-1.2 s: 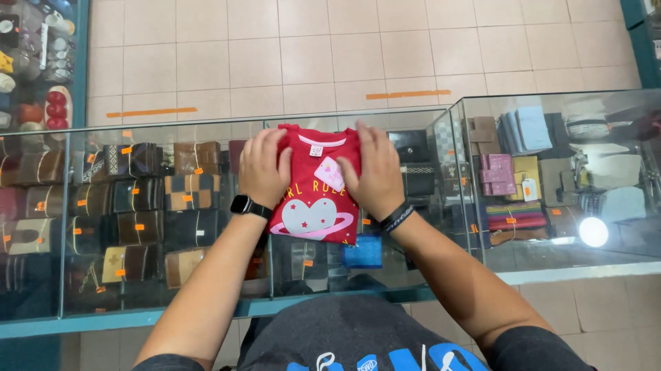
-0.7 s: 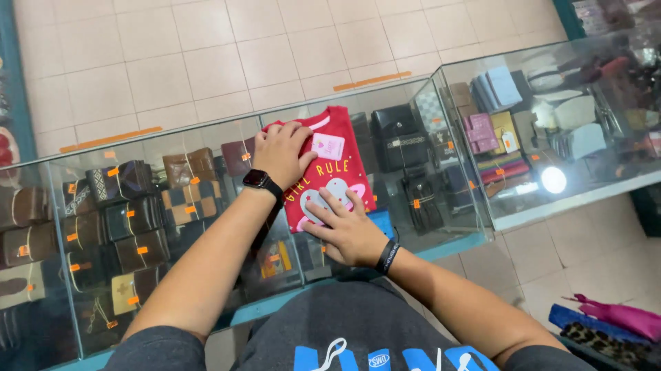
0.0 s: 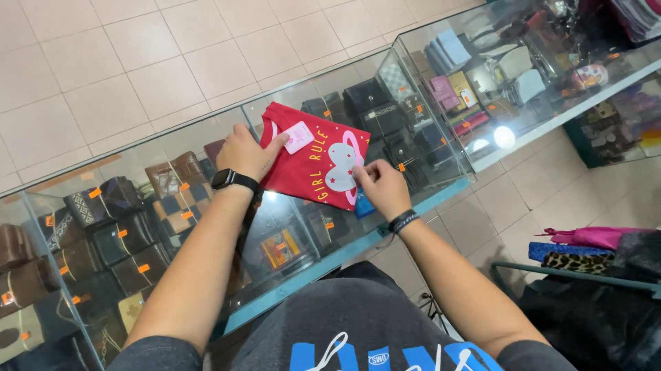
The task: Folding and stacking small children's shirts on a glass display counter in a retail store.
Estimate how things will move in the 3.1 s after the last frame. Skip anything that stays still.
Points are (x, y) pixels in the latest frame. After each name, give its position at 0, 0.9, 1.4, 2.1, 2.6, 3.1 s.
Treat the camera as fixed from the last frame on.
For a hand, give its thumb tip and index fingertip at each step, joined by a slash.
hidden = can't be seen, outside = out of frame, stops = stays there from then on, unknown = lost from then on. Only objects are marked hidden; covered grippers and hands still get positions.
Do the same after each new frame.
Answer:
folded red "Girl Rule" shirt: (313, 158) (456, 177) (641, 142) outside outside outside
left hand: (288, 135)/(250, 137) (445, 155)/(436, 143) outside/(648, 90) outside outside outside
right hand: (352, 171)/(363, 177) (495, 190)/(474, 178) outside/(651, 155) outside outside outside

